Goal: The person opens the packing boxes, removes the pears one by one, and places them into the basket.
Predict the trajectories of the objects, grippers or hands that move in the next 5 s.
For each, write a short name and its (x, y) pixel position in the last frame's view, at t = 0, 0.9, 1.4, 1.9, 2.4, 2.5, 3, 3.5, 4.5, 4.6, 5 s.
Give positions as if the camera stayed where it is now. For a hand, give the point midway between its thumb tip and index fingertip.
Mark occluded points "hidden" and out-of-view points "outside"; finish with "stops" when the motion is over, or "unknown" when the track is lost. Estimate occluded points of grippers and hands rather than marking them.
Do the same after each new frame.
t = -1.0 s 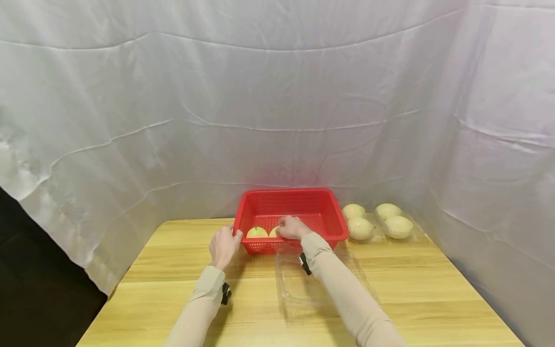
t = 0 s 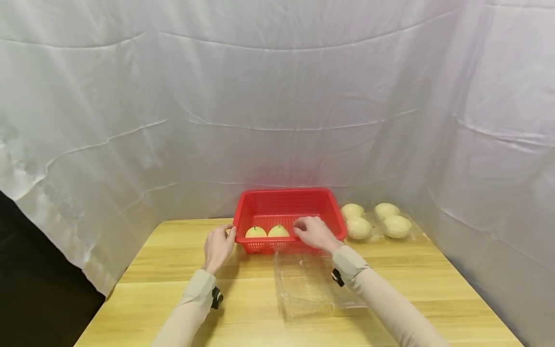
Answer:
clear plastic clamshell box: (320, 282) (320, 282) (321, 283) (315, 283) (300, 281) (296, 282) (281, 283) (256, 286) (194, 271) (193, 266) (195, 253)
left hand: (237, 227) (271, 245) (284, 262) (276, 269) (260, 273) (257, 273) (242, 274) (216, 270) (151, 261) (152, 258) (173, 241)
right hand: (294, 229) (325, 230) (340, 229) (346, 231) (350, 234) (349, 235) (349, 237) (350, 239) (350, 243) stops

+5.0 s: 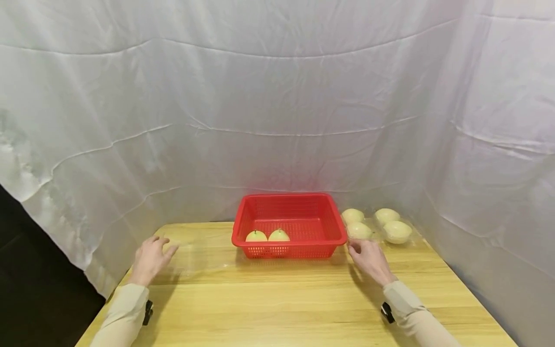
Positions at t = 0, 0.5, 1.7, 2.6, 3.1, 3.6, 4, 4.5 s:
clear plastic clamshell box: (196, 256) (199, 251) (195, 234) stops
left hand: (174, 244) (192, 267) (187, 246) (207, 240) (231, 234) (238, 234) stops
right hand: (351, 249) (351, 250) (351, 252) (353, 250) (361, 236) (367, 232) stops

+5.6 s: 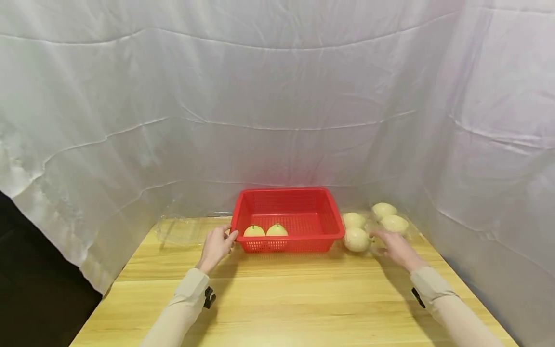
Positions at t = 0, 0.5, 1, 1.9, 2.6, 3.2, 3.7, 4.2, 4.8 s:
clear plastic clamshell box: (356, 234) (359, 243) (357, 243) (358, 252) (351, 263) (342, 268) (328, 271) (310, 276) (303, 277)
yellow pear: (353, 222) (354, 229) (352, 229) (356, 236) (357, 251) (348, 257) (339, 263) (322, 269) (313, 268)
yellow pear: (356, 240) (358, 249) (356, 250) (356, 259) (342, 267) (332, 272) (316, 272) (297, 275) (288, 278)
left hand: (237, 229) (237, 229) (237, 229) (237, 229) (237, 229) (249, 237) (270, 257) (281, 263) (279, 266)
right hand: (376, 242) (374, 250) (356, 229) (357, 235) (356, 243) (347, 246) (340, 255) (322, 269) (296, 286)

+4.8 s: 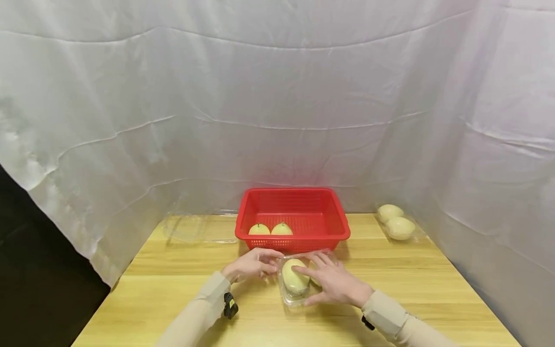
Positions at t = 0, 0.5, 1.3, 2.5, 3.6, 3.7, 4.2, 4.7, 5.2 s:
clear plastic clamshell box: (307, 277) (303, 278) (305, 279) (305, 280) (305, 281) (305, 282) (302, 282) (295, 280) (295, 278)
yellow pear: (317, 268) hidden hidden hidden (318, 267) (318, 268) (311, 267) (298, 264) (291, 263)
yellow pear: (295, 276) (295, 276) (295, 276) (295, 276) (292, 285) (291, 287) (287, 291) (287, 293) (294, 293)
left hand: (283, 265) (277, 268) (278, 268) (280, 267) (281, 275) (281, 278) (272, 282) (273, 271) (276, 256)
right hand: (300, 285) (296, 287) (297, 288) (297, 289) (289, 282) (286, 280) (283, 288) (284, 293) (295, 295)

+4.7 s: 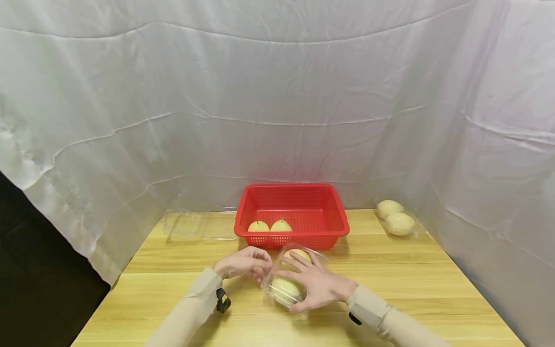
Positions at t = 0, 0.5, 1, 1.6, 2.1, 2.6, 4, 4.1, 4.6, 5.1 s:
clear plastic clamshell box: (294, 277) (294, 275) (296, 276) (297, 276) (295, 276) (296, 276) (295, 276) (295, 276) (300, 275) (315, 277)
left hand: (272, 268) (276, 253) (279, 255) (281, 252) (280, 251) (282, 251) (280, 253) stops
right hand: (283, 290) (295, 292) (285, 293) (280, 290) (279, 290) (279, 291) (283, 287) (285, 286) (317, 271) (361, 261)

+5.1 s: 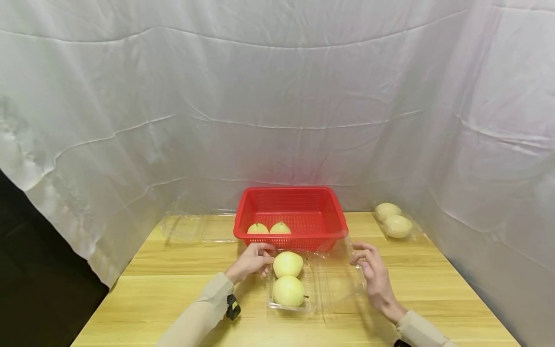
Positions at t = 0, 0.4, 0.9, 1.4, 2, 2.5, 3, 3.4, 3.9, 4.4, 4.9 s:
yellow pear: (288, 265) (288, 265) (288, 265) (288, 265) (292, 261) (293, 262) (294, 261) (294, 260) (294, 259) (290, 248) (271, 216)
left hand: (278, 256) (278, 255) (278, 252) (275, 250) (294, 258) (296, 263) (301, 262) (299, 259) (297, 261) (295, 247) (279, 213)
right hand: (360, 263) (364, 255) (360, 253) (355, 255) (348, 237) (328, 236) stops

